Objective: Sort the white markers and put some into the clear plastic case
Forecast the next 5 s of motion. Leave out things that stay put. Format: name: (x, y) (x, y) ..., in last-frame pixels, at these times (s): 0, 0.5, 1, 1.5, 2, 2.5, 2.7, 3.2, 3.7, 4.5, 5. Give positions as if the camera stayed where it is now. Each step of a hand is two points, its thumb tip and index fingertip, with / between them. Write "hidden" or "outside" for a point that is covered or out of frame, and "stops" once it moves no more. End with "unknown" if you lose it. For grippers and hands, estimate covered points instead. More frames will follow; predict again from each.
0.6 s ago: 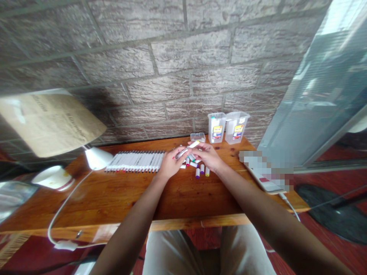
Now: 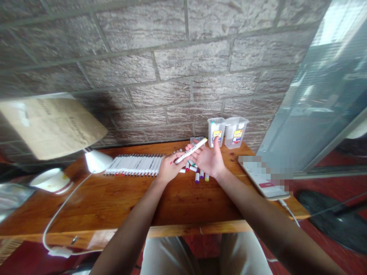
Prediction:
white marker with yellow cap: (191, 150) (196, 155) (198, 157) (206, 157) (205, 159) (201, 153) (197, 153) (192, 151) (191, 152) (191, 152) (176, 148)
left hand: (189, 159)/(188, 155) (193, 163)/(191, 160) (196, 166)/(191, 158) (190, 160)/(188, 154) (189, 159)/(187, 154) (196, 165)/(192, 165) (195, 163)/(192, 161) (188, 158)/(187, 156) (190, 158)/(187, 156) (190, 158)/(188, 154) (174, 145)/(174, 144)
right hand: (216, 136)/(196, 141) (215, 136)/(199, 146) (215, 136)/(201, 148) (220, 134)/(210, 148) (219, 137)/(211, 150) (206, 134)/(203, 145) (204, 135)/(198, 143) (187, 151)/(187, 153) (204, 136)/(195, 149) (201, 139)/(199, 147) (183, 158)/(185, 158)

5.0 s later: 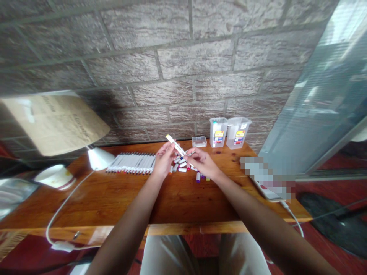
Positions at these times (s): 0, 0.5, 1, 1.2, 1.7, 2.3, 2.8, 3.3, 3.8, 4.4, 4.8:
white marker with yellow cap: (177, 147) (183, 155) (184, 155) (184, 153) (185, 151) (185, 151) (185, 151) (196, 143) (226, 104) (219, 123) (216, 130)
left hand: (176, 144)/(176, 143) (184, 151)/(184, 149) (184, 152)/(185, 149) (184, 151)/(185, 150) (185, 151)/(186, 148) (185, 153)/(185, 147) (186, 153)/(185, 148) (182, 149)/(183, 149) (182, 149)/(183, 151) (179, 148)/(181, 151) (178, 148)/(181, 151)
right hand: (184, 157)/(186, 158) (179, 168)/(182, 170) (179, 166)/(185, 170) (180, 165)/(183, 167) (182, 161)/(183, 160) (182, 161)/(182, 161) (182, 160)/(182, 162) (191, 149)/(191, 147) (222, 108)/(223, 105) (218, 117)/(220, 124) (217, 120)/(218, 126)

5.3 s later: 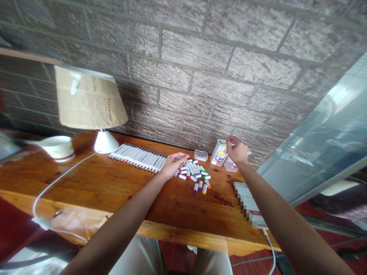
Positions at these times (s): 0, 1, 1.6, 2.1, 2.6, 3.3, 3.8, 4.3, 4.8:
white marker with gray tip: hidden (165, 164) (165, 164) (165, 164) (165, 164) (169, 163) (173, 161) (187, 163) (193, 167)
left hand: (190, 155)/(189, 159) (168, 154)/(165, 160) (177, 156)/(174, 156) (168, 153)/(164, 158) (170, 155)/(165, 160) (172, 159)/(165, 161) (175, 160)/(170, 161) (188, 154)/(186, 159) (193, 161)/(190, 162)
right hand: (228, 139)/(226, 139) (212, 155)/(211, 166) (198, 162)/(200, 171) (198, 161)/(200, 172) (199, 161)/(198, 171) (197, 160)/(199, 170) (196, 161)/(196, 170) (196, 160)/(196, 167) (189, 169)/(189, 170)

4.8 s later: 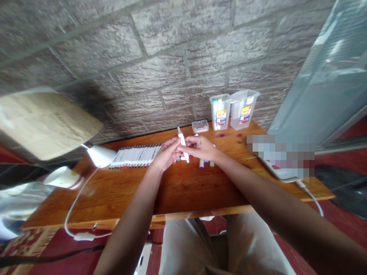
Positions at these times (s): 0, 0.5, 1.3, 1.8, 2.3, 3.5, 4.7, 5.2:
white marker with gray tip: (183, 145) (180, 142) (182, 141) (182, 144) (184, 140) (200, 126) (197, 128) (193, 130)
white marker cap with gray end: hidden hidden hidden hidden hidden (179, 158) (171, 137) (170, 137)
left hand: (183, 138)/(183, 140) (180, 142)/(183, 139) (180, 141)/(183, 139) (181, 140)/(184, 140) (183, 141)/(185, 135) (187, 154)/(185, 153) (168, 136)/(167, 133) (168, 137)/(166, 133)
right hand: (179, 150)/(184, 150) (176, 150)/(180, 147) (176, 150)/(181, 148) (177, 148)/(181, 149) (179, 144)/(183, 149) (195, 124)/(196, 135) (190, 127)/(198, 138) (187, 132)/(190, 139)

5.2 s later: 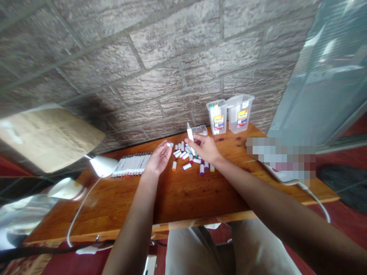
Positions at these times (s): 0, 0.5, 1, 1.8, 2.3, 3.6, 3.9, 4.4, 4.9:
white marker cap with gray end: (170, 144) (169, 145) (171, 147) (172, 152) (173, 149) (172, 149) stops
left hand: (167, 144)/(165, 141) (167, 139)/(167, 145) (171, 139)/(169, 147) (175, 142)/(172, 151) (176, 142)/(173, 150) (174, 141)/(169, 150) stops

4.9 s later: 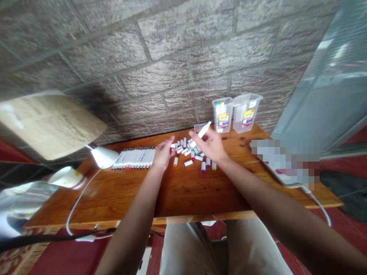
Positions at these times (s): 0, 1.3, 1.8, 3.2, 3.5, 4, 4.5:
white marker with gray tip: (200, 134) (194, 140) (196, 139) (200, 135) (204, 130) (209, 130) (211, 128)
left hand: (177, 134)/(171, 145) (174, 134)/(171, 151) (179, 136)/(175, 153) (178, 135)/(173, 152) (180, 136)/(176, 150) (180, 136)/(178, 144) (178, 136)/(182, 139)
right hand: (189, 132)/(196, 139) (182, 142)/(183, 146) (185, 138)/(186, 143) (188, 134)/(190, 139) (196, 125)/(197, 132) (201, 121)/(201, 129) (204, 121)/(206, 129)

